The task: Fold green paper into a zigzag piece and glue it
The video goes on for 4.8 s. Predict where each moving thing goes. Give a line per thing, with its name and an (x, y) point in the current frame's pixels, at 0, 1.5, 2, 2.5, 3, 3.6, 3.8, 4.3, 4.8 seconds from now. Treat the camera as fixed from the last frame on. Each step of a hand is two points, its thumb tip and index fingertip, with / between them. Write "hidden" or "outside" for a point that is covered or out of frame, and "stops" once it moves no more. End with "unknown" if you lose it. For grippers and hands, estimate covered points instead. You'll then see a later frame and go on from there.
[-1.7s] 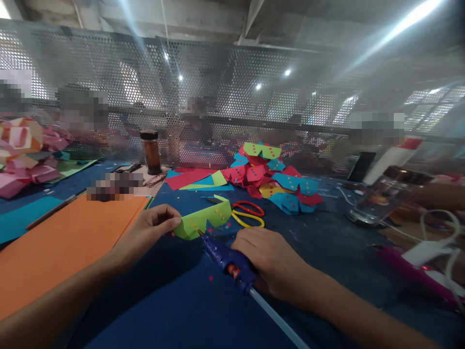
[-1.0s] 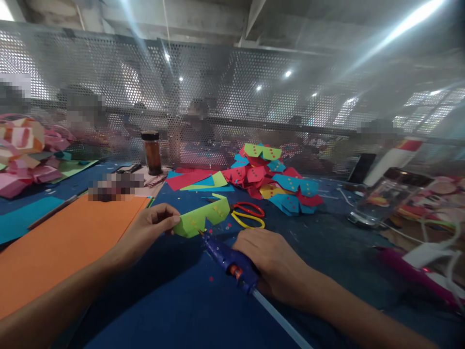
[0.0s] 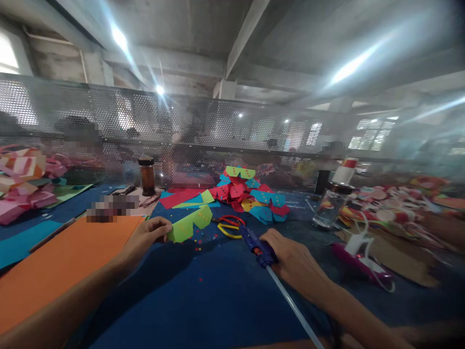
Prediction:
green paper sunglasses: (190, 224) (197, 234) (214, 231) (216, 233) (211, 234) (210, 231) (210, 231) (210, 233) (208, 236)
blue hot glue gun: (259, 250) (271, 256) stops
left hand: (174, 225)/(172, 232) (180, 232)/(178, 237) (195, 225)/(194, 229) (197, 227)/(196, 231) (191, 227)/(191, 231) (188, 225)/(189, 229) stops
right hand: (270, 253)/(260, 247) (259, 238)/(255, 228) (235, 213)/(230, 209) (242, 212)/(236, 218) (239, 214)/(235, 220) (241, 212)/(236, 220) (241, 211)/(236, 219) (239, 213)/(234, 222) (238, 215)/(234, 225)

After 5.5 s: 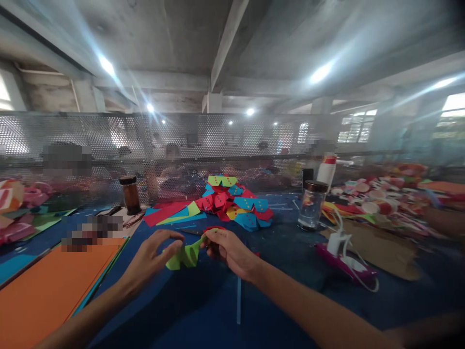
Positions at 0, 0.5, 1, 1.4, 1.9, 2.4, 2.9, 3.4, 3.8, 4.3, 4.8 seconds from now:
left hand: (181, 240)/(185, 240) (198, 243)/(196, 249) (194, 245)/(195, 251) stops
right hand: (206, 231)/(203, 240) (203, 236)/(202, 240) (200, 239)/(204, 244) (199, 242)/(202, 246) (197, 244)/(200, 250) (197, 244)/(200, 250) (200, 245)/(200, 244) (200, 248)/(197, 246) (199, 247)/(199, 246) (199, 246)/(202, 249) (199, 245)/(203, 249)

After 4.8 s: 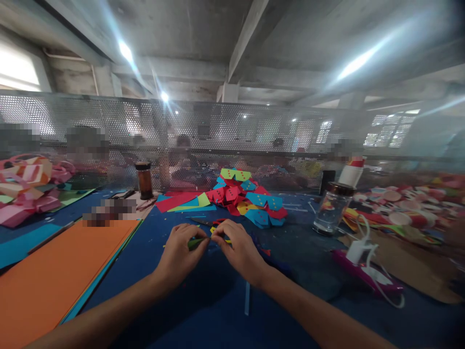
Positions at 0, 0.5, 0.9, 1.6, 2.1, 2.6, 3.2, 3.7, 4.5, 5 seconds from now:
green paper sunglasses: (195, 243) (193, 241) (193, 241) (193, 238) (195, 235) (196, 233) (200, 237) (198, 237) (196, 232) (194, 233)
left hand: (206, 237)/(207, 242) (205, 236)/(206, 242) (204, 237)/(206, 242) (187, 213)/(196, 223) (187, 225)/(195, 230) (194, 226)/(198, 228) (197, 229)/(200, 230) (192, 223)/(198, 222) (180, 213)/(180, 218) (180, 213)/(179, 217)
right hand: (212, 235)/(215, 240) (213, 234)/(215, 240) (212, 235)/(214, 241) (217, 228)/(219, 235) (222, 222)/(223, 230) (225, 219)/(226, 227) (221, 226)/(213, 223) (219, 227)/(217, 232) (220, 228)/(219, 232) (217, 233)/(215, 237)

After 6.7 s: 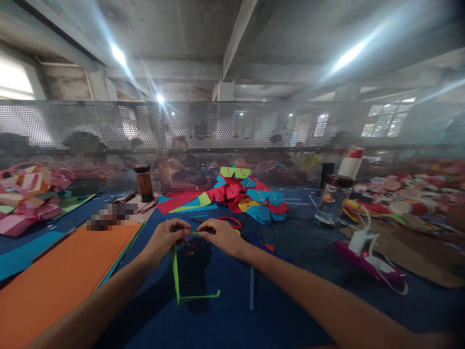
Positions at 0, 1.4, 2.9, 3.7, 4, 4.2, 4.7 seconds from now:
green paper sunglasses: (177, 276) (172, 295) (168, 299) stops
left hand: (193, 232)/(191, 230) (191, 238)/(194, 239) stops

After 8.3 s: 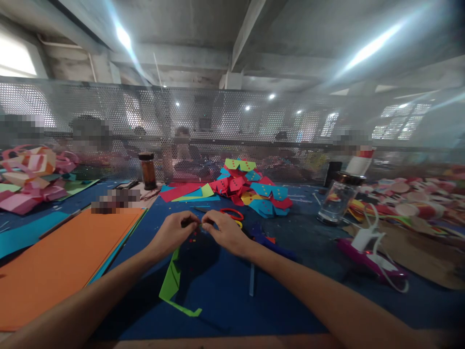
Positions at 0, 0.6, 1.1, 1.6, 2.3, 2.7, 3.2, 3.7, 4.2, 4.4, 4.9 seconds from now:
green paper sunglasses: (171, 278) (174, 274) (178, 258) (179, 241) (184, 231) (190, 224) (194, 219) (198, 215) stops
left hand: (196, 224)/(201, 228) (193, 220)/(197, 221) (185, 217)/(189, 216) (179, 211)/(181, 208) (176, 207)/(177, 205) (178, 204)/(178, 202) (182, 201)/(180, 207) (182, 206)/(181, 203) (182, 208)/(181, 206) stops
right hand: (204, 225)/(202, 227) (208, 212)/(205, 217) (192, 246)/(194, 241) (194, 260)/(196, 245) (201, 239)/(203, 235) (210, 220)/(210, 223) (216, 211)/(215, 216) (218, 209)/(217, 214) (218, 208)/(215, 210) stops

